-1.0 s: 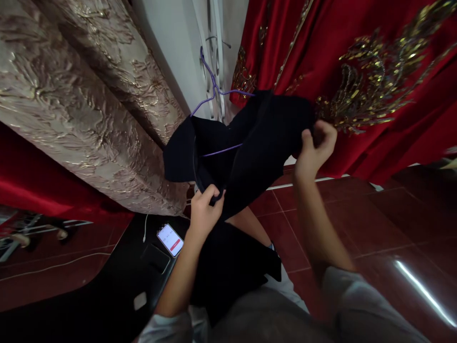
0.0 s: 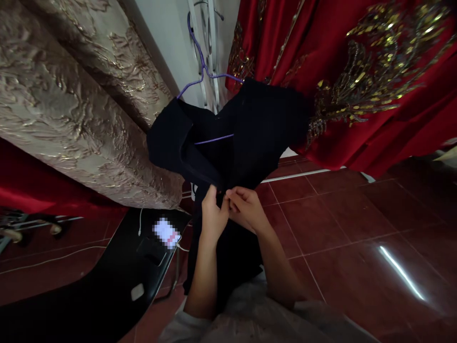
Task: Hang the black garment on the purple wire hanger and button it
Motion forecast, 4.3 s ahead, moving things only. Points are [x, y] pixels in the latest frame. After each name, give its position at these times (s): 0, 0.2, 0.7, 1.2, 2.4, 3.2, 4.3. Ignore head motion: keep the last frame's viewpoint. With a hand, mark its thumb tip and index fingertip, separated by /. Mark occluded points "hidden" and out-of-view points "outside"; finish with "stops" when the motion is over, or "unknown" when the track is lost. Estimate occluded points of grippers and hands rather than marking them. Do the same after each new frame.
black garment: [228, 176] [229, 174] [215, 171] [216, 188] [217, 211] [205, 202] [216, 182]
purple wire hanger: [211, 93] [211, 93] [211, 93] [211, 93] [211, 93] [211, 93] [205, 77]
left hand: [225, 194]/[225, 189] [227, 191]/[227, 192] [232, 185]/[235, 187] [180, 102]/[179, 102] [211, 183]/[204, 188] [154, 125]/[161, 117] [165, 102]/[164, 109]
right hand: [228, 189]/[229, 200] [227, 188]/[229, 197] [222, 85]/[224, 113] [216, 142]/[223, 152] [224, 143]/[229, 147] [236, 134]/[244, 144] [320, 69]/[278, 90]

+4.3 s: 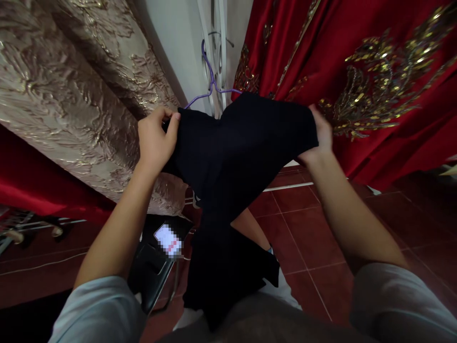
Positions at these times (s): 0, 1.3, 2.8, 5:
black garment: [223, 191] [208, 184] [228, 183] [224, 194]
purple wire hanger: [216, 93] [252, 77] [229, 103] [229, 103]
right hand: [323, 90]/[284, 105] [278, 134]/[293, 92] [236, 200]/[241, 209] [238, 205]/[239, 208]

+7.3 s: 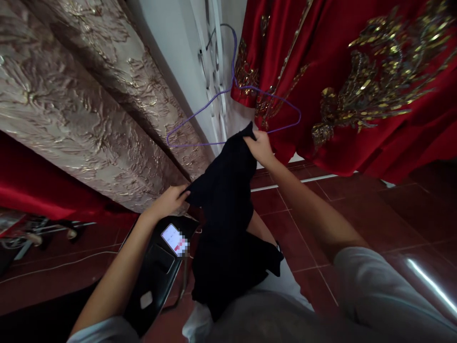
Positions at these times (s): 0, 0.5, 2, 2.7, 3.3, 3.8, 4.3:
black garment: [225, 219] [219, 214] [226, 191] [235, 182] [228, 232] [212, 201] [230, 188]
purple wire hanger: [233, 100] [233, 100] [233, 100] [265, 43] [214, 167] [191, 129] [218, 99]
left hand: [191, 190]/[192, 193] [186, 124]/[192, 117] [194, 122]/[191, 118] [175, 96]/[173, 87] [201, 221]/[221, 212] [158, 158]/[158, 145] [220, 186]/[222, 164]
right hand: [241, 135]/[246, 142] [248, 148]/[252, 154] [270, 129]/[262, 138] [336, 77]/[326, 89] [255, 196]/[249, 166] [280, 100]/[279, 115] [327, 86]/[316, 103]

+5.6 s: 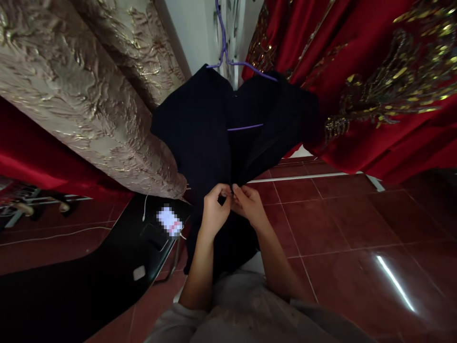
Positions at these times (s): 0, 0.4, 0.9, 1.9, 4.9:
black garment: [223, 171] [223, 170] [224, 166] [218, 183] [229, 172]
purple wire hanger: [228, 74] [228, 74] [228, 74] [228, 74] [230, 53]
left hand: [229, 194]/[232, 193] [225, 190]/[227, 188] [237, 188]/[238, 187] [187, 145]/[188, 146] [183, 91]/[183, 91]
right hand: [233, 186]/[237, 200] [227, 187]/[230, 192] [252, 96]/[244, 120] [226, 166]/[231, 175] [375, 59]/[323, 80]

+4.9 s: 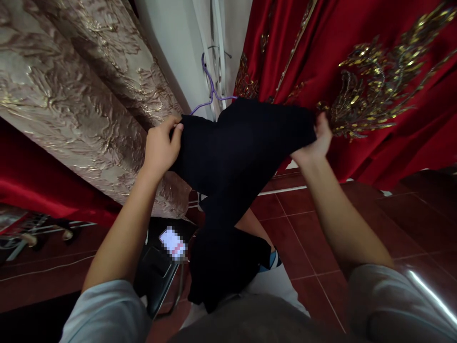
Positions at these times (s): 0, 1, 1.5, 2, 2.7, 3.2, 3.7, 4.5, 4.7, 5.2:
black garment: [225, 191] [204, 226] [215, 189] [242, 207] [237, 201] [235, 187] [236, 191] [233, 189] [234, 198] [240, 195]
purple wire hanger: [216, 99] [198, 163] [248, 89] [226, 102] [229, 109] stops
left hand: [181, 126]/[181, 126] [202, 162]/[210, 152] unknown
right hand: [328, 95]/[294, 109] [241, 173]/[240, 148] [275, 141]/[292, 107] [269, 140]/[275, 100] [245, 170]/[247, 164] [239, 190]/[246, 199] [241, 200]/[243, 209] [237, 197]/[238, 202] [236, 180]/[238, 184] [238, 130]/[243, 136]

